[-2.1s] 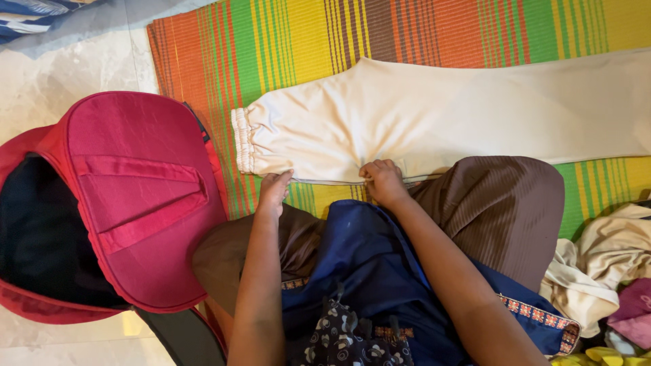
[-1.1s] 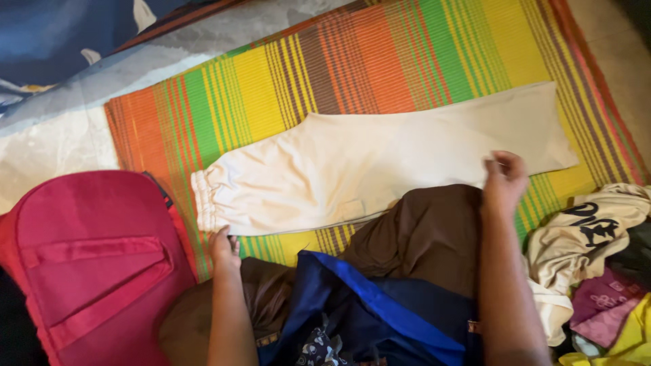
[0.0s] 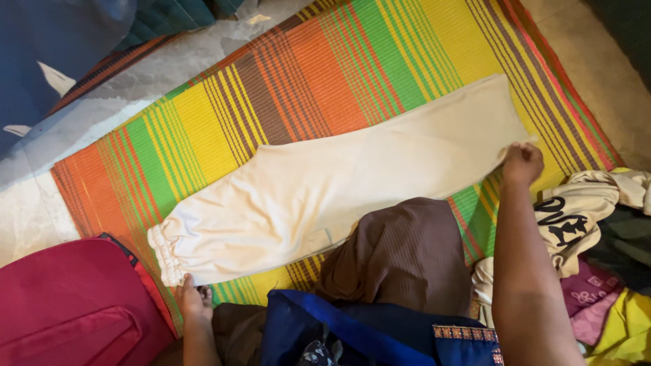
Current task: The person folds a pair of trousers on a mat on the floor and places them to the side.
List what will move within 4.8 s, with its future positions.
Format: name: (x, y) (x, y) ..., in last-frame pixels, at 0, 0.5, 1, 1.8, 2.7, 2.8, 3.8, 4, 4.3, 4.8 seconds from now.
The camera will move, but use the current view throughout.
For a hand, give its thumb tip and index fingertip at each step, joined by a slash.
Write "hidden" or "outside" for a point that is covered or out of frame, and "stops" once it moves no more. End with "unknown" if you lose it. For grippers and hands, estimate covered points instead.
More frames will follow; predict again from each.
cream trousers with elastic waistband: (344, 178) (343, 177) (342, 175) (342, 175) (340, 174) (339, 174) (343, 175) (343, 178) (334, 179) (261, 209)
left hand: (187, 272)/(190, 271) (188, 271)/(190, 271) (188, 271)/(190, 271) (190, 270)/(193, 270) (189, 269)/(193, 270) (188, 269)/(191, 270) (188, 274)/(186, 273) (188, 275)/(175, 277) (190, 265)/(174, 269) (191, 263)/(200, 255)
right hand: (516, 136)/(524, 134) (518, 145)/(524, 150) (525, 146)/(525, 150) (424, 165)/(440, 138) (420, 153)/(432, 127) (397, 183)/(396, 156) (499, 149)/(504, 152) (502, 143)/(504, 144) (480, 127)/(481, 124) (263, 212)/(259, 203)

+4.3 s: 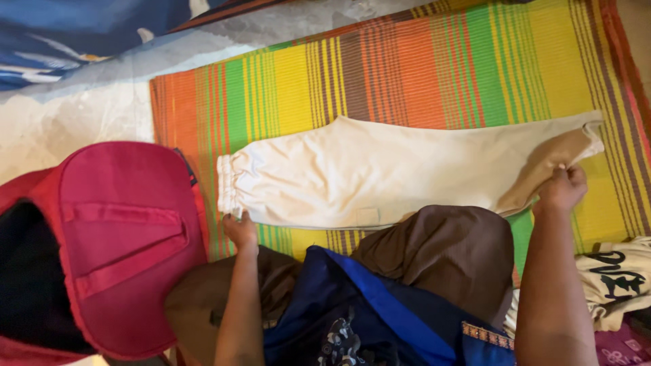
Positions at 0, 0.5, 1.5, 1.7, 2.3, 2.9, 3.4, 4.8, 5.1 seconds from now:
cream trousers with elastic waistband: (402, 171) (329, 176) (315, 181) (313, 181) (309, 179) (308, 181) (311, 178) stops
left hand: (245, 209)/(230, 208) (249, 206)/(257, 203) (262, 204)/(250, 203) (257, 204)/(249, 202) (229, 208)/(219, 209) stops
right hand: (556, 162)/(558, 160) (335, 176)/(335, 166) (343, 237)/(343, 223) (341, 239)/(339, 219) (355, 234)/(357, 216) (379, 221)/(379, 216) (395, 214)/(394, 212) (397, 215)/(402, 215) (395, 214)/(405, 211)

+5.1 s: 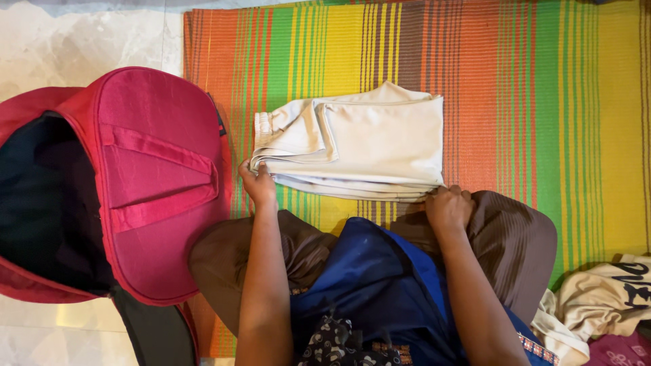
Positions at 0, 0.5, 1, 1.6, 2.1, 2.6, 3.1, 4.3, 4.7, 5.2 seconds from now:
cream trousers with elastic waistband: (354, 143) (355, 135) (359, 131) (362, 132) (361, 132) (363, 131) (364, 132) stops
left hand: (262, 163)/(252, 158) (272, 166)/(265, 161) (277, 169)/(272, 161) (271, 164)/(269, 165) (272, 169)/(268, 169) (274, 167)/(265, 166) (277, 160)/(278, 158) (338, 181)/(329, 159) (361, 196)/(358, 169) (348, 175)/(337, 154)
right hand: (432, 197)/(442, 195) (436, 172)/(445, 166) (439, 166)/(446, 162) (448, 163)/(450, 166) (450, 168)/(460, 157) (450, 170)/(450, 163) (454, 175)/(452, 165) (407, 180)/(415, 160) (380, 185)/(390, 161) (377, 187)/(388, 161)

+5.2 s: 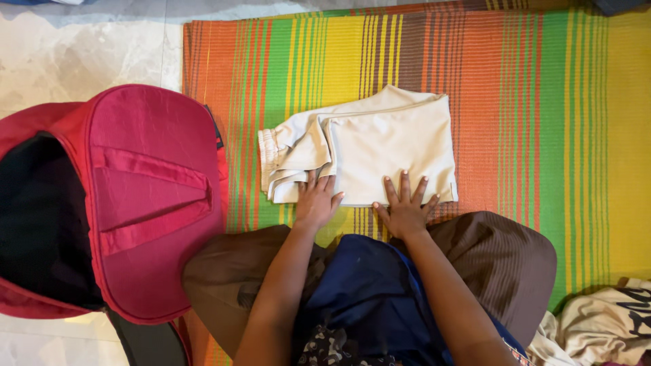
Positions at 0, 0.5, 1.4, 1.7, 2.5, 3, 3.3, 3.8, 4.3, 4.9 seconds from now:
left hand: (344, 192)/(334, 169) (301, 161)/(281, 138) (363, 214)/(362, 185) (350, 211)/(346, 183) (275, 185)/(262, 183) (270, 184)/(257, 185) (271, 178)/(258, 181) (303, 170)/(314, 148) (304, 182)/(312, 139) (313, 171)/(304, 156)
right hand: (374, 204)/(387, 177) (373, 203)/(386, 177) (367, 215)/(374, 183) (375, 208)/(384, 182) (428, 195)/(451, 179) (420, 194)/(447, 181) (402, 199)/(422, 182) (311, 203)/(311, 174) (405, 160)/(414, 137) unknown

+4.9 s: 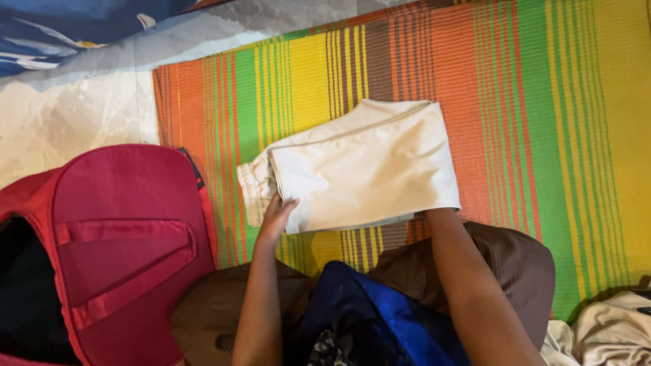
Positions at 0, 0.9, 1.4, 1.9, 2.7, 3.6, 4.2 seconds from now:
cream trousers with elastic waistband: (358, 170) (353, 172) (352, 178) (350, 181) (352, 179) stops
left hand: (297, 202)/(288, 187) (275, 200)/(273, 177) (273, 199)/(269, 176) (270, 199)/(267, 177) (276, 202)/(268, 179) (348, 226)/(327, 204) (360, 225)/(334, 205)

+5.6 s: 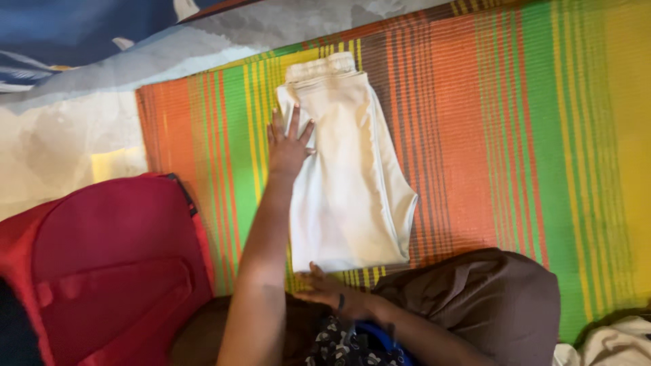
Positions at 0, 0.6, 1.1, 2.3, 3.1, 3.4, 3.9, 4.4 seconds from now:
left hand: (314, 155)/(314, 124) (366, 254)/(352, 222) (389, 235)/(379, 218) (369, 227)/(364, 209) stops
right hand: (337, 317)/(297, 293) (379, 282)/(374, 261) (415, 223)/(431, 202) (389, 227)/(391, 209) (398, 203)/(426, 185) (394, 205)/(407, 181) (404, 200)/(401, 171) (394, 195)/(417, 179)

